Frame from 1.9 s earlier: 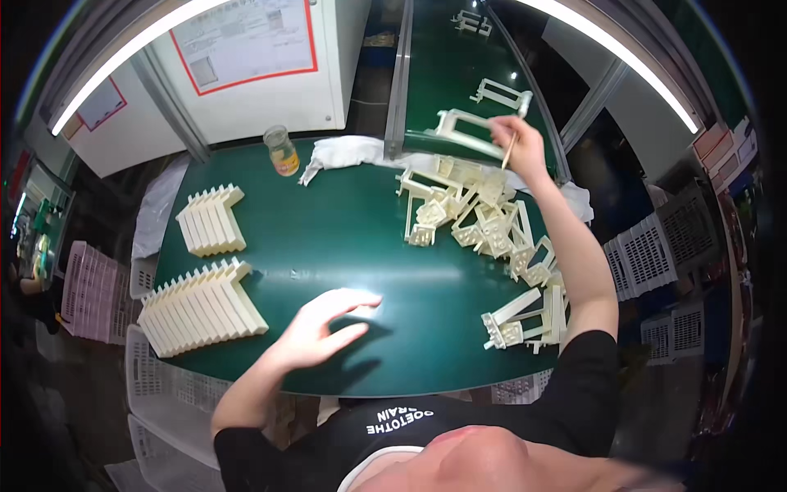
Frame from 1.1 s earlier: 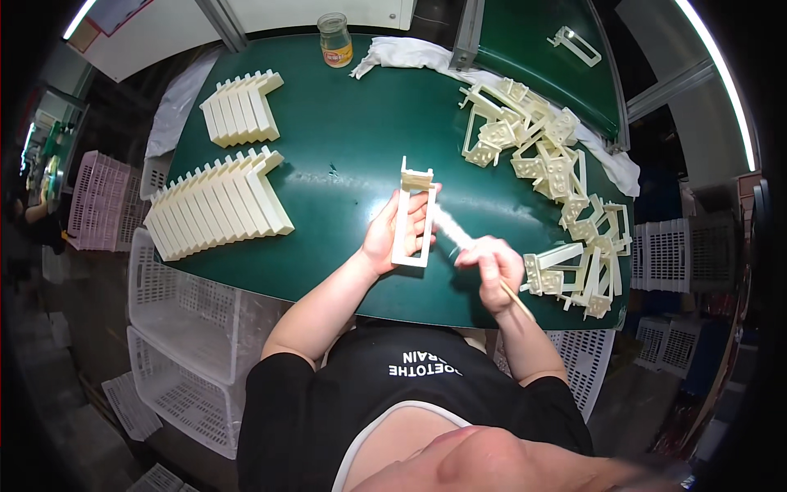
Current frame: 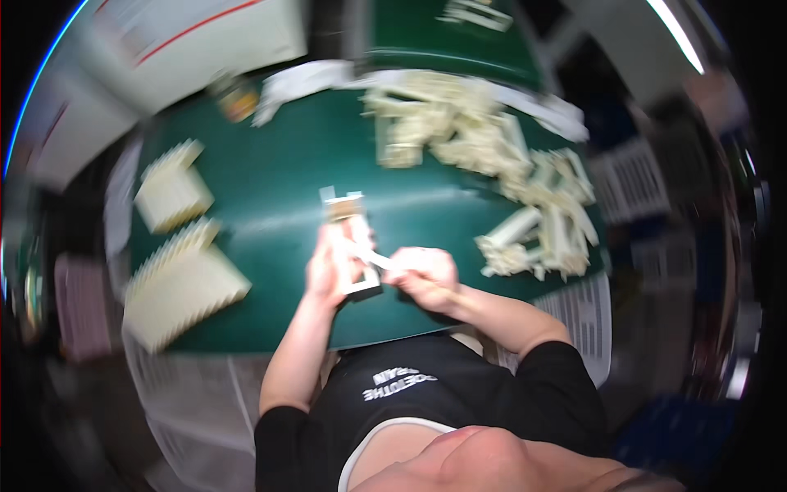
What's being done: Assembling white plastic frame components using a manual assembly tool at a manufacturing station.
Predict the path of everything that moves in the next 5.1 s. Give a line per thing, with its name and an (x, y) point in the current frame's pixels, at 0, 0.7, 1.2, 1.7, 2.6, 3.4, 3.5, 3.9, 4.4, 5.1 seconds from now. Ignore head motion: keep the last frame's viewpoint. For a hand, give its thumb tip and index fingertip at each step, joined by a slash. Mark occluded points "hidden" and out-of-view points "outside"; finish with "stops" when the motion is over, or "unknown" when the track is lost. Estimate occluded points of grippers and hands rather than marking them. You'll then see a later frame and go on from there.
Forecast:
wooden stick with white cloth tip: (396, 268) (622, 330) hidden (623, 74) (543, 80) hidden (592, 61) (499, 83) (471, 223) (444, 239)
white plastic frame: (350, 244) (633, 302) hidden hidden hidden hidden hidden hidden hidden hidden
white plastic frame: (477, 15) (477, 15) (477, 15) (477, 15) (479, 64) hidden hidden hidden hidden hidden
white plastic frame: hidden hidden hidden hidden hidden hidden hidden (480, 101) (387, 235) (363, 246)
left hand: (323, 226)/(356, 216) (439, 255)/(443, 246) (410, 239)/(416, 232) (387, 238)/(393, 232) (378, 230)/(391, 221) (377, 231)/(388, 220) (377, 231)/(388, 221) (384, 239)/(397, 230) (403, 263)/(380, 216) (353, 239)/(370, 229)
right hand: (389, 278)/(388, 279) (618, 321)/(621, 321) unknown

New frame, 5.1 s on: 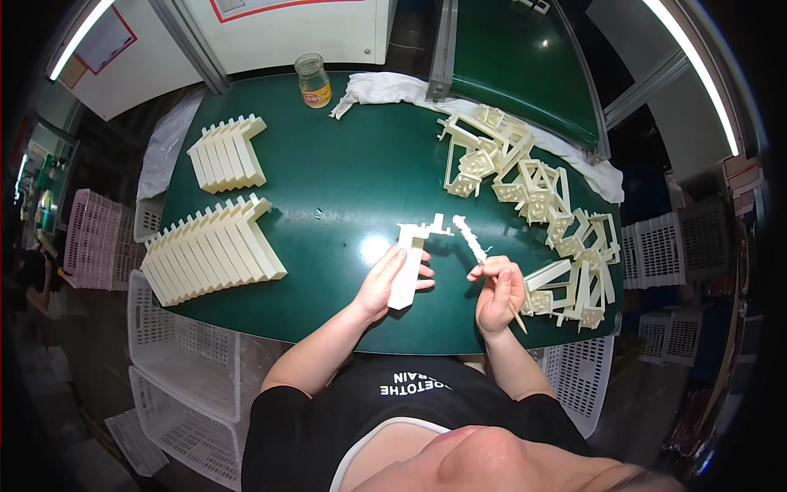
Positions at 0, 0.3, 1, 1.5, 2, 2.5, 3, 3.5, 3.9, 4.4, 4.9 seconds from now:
wooden stick with white cloth tip: (491, 273) (498, 270) (466, 283) (450, 290) (473, 288) (462, 290) (469, 284) (466, 290) (461, 297) (464, 309) (444, 322)
white plastic frame: (411, 261) (411, 261) (408, 271) (407, 279) (409, 281) (409, 281) (414, 283) (414, 286) (414, 287) (417, 257) (435, 265)
left hand: (404, 253)/(419, 246) (403, 251)/(405, 229) (392, 249)/(424, 252) (396, 257)/(429, 257) (399, 257)/(427, 254) (402, 259)/(432, 267) (403, 260)/(432, 272) (403, 261)/(433, 284) (404, 263)/(434, 276) (422, 279)/(408, 236) (400, 258)/(387, 236)
right hand: (506, 272)/(488, 271) (510, 269)/(495, 271) (469, 272)/(455, 277) (456, 271)/(446, 284) (483, 272)/(466, 286) (455, 275)/(451, 285) (463, 267)/(454, 281) (463, 273)/(454, 289) (458, 282)/(451, 295) (453, 300)/(453, 300) (431, 312)/(434, 314)

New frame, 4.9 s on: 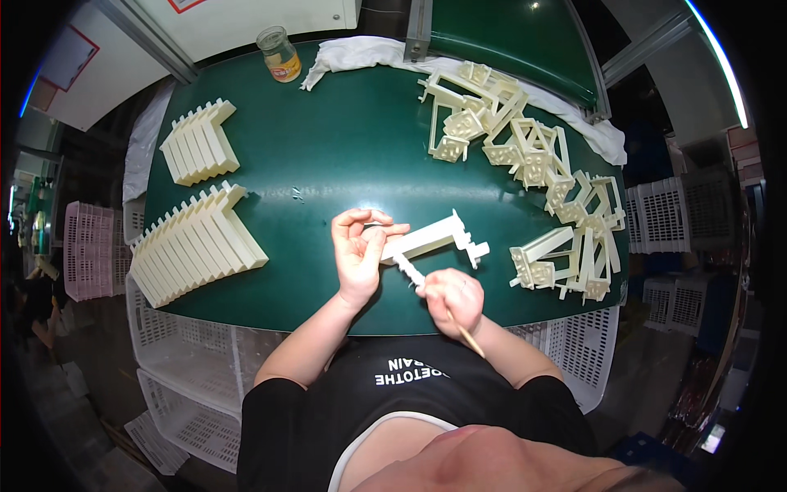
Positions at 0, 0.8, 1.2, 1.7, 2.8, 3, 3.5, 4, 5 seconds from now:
wooden stick with white cloth tip: (437, 301) (458, 225) (488, 243) (448, 284) (463, 269) (450, 312) (466, 276) (470, 266) (493, 235)
white plastic frame: (424, 240) (417, 249) (400, 252) (402, 256) (409, 255) (402, 256) (408, 249) (416, 276) (415, 274)
left hand: (385, 234)/(370, 212) (392, 238)/(409, 219) (374, 227)/(400, 210) (376, 229)/(404, 212) (387, 234)/(398, 215) (380, 240)/(381, 211) (420, 262)/(400, 230) (411, 267)/(425, 257) (409, 258)/(433, 263)
right hand: (422, 292)/(425, 294) (442, 226)/(444, 215) (501, 235)/(482, 234) (421, 266)/(429, 280) (444, 247)/(447, 254) (436, 292)/(440, 304) (465, 275)/(459, 268) (463, 258)/(465, 256) (500, 224)/(486, 226)

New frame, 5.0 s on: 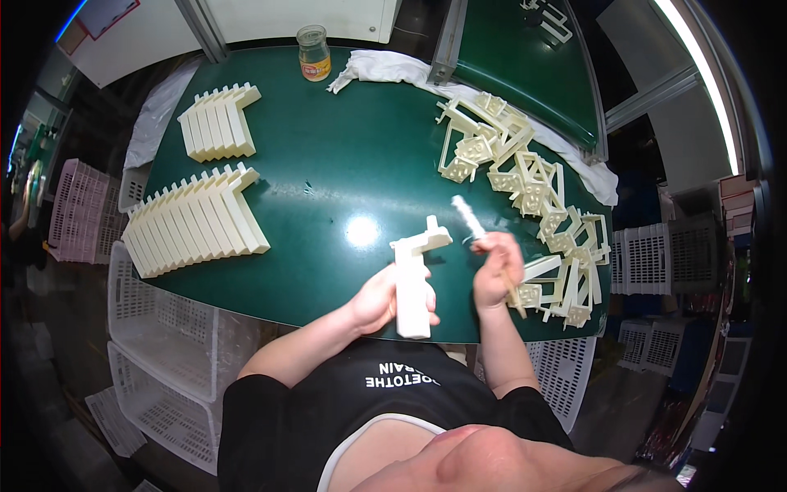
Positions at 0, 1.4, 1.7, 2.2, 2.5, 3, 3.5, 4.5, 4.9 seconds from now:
wooden stick with white cloth tip: (489, 252) (469, 309) (471, 282) (460, 304) (486, 259) (475, 268) (411, 183) (239, 129) (241, 138)
white plastic frame: (413, 280) (415, 248) (416, 259) (416, 256) (405, 279) (156, 148) (193, 132) (200, 132) (200, 132)
left hand: (410, 264)/(430, 272) (413, 267)/(394, 238) (420, 277)/(400, 250) (407, 268)/(402, 244) (389, 274)/(389, 255) (148, 139)/(146, 152) (195, 125)/(183, 110) unknown
right hand: (497, 243)/(484, 244) (485, 321)/(465, 308) (474, 282)/(463, 279) (464, 295)/(451, 292) (490, 245)/(481, 250) (470, 248)/(464, 261) (407, 167)/(398, 171) (225, 131)/(230, 136) (226, 142)/(231, 146)

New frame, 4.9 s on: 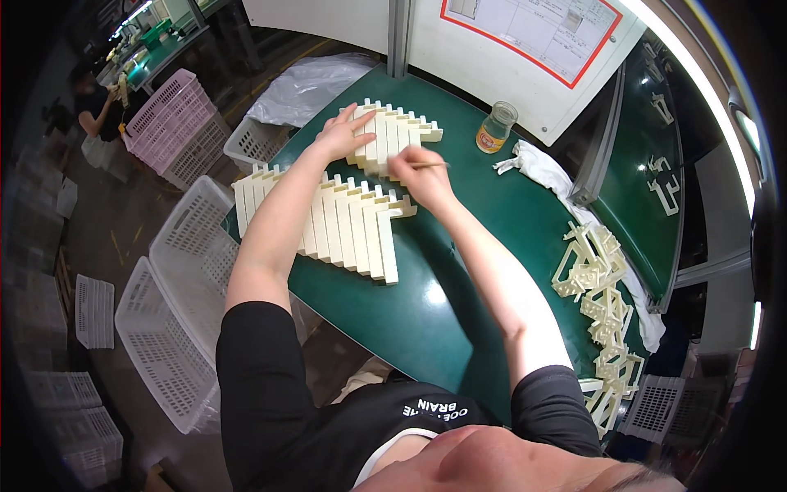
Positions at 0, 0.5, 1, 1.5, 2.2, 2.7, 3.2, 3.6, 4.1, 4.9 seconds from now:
wooden stick with white cloth tip: (408, 167) (416, 157) (419, 137) (417, 139) (599, 181) (620, 232) (629, 259) (648, 295) (538, 363) (520, 344)
white plastic frame: hidden hidden hidden hidden hidden hidden hidden hidden (540, 360) (525, 336)
right hand: (393, 163)/(395, 169) (401, 150)/(403, 159) (407, 124)/(406, 140) (408, 121)/(405, 139) (606, 172)/(586, 165) (618, 259)/(620, 247) (621, 263)/(623, 257) (639, 296)/(641, 282) (530, 346)/(527, 337) (508, 350)/(516, 359)

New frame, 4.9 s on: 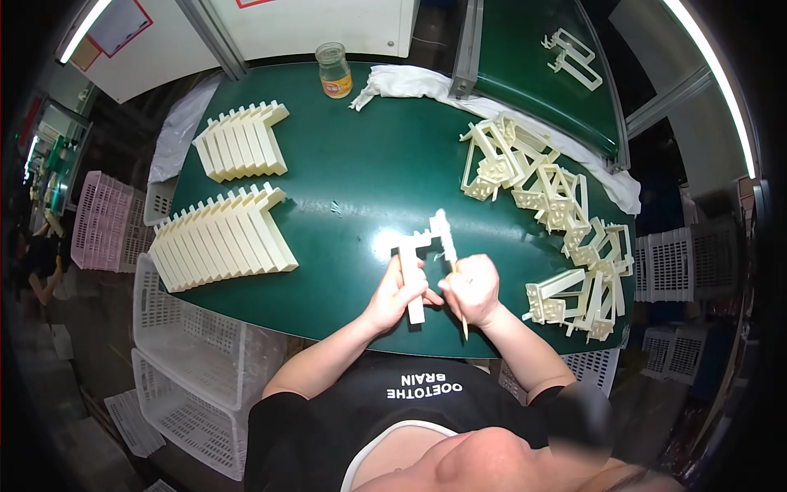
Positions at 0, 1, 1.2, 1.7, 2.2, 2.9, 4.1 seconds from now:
wooden stick with white cloth tip: (454, 271) (508, 260) (506, 278) (480, 280) (471, 293) (459, 309) (464, 305)
white plastic frame: (412, 271) (416, 270) (412, 265) (413, 261) (416, 264) (422, 265) (433, 278)
left hand: (425, 284)/(420, 263) (396, 253)/(429, 248) (388, 251)/(422, 241) (390, 250)/(421, 238) (393, 250)/(420, 237) (405, 261)/(427, 253) (437, 295)/(425, 262)
right hand: (442, 282)/(456, 288) (511, 264)/(506, 257) (516, 272)/(504, 280) (473, 264)/(469, 277) unknown

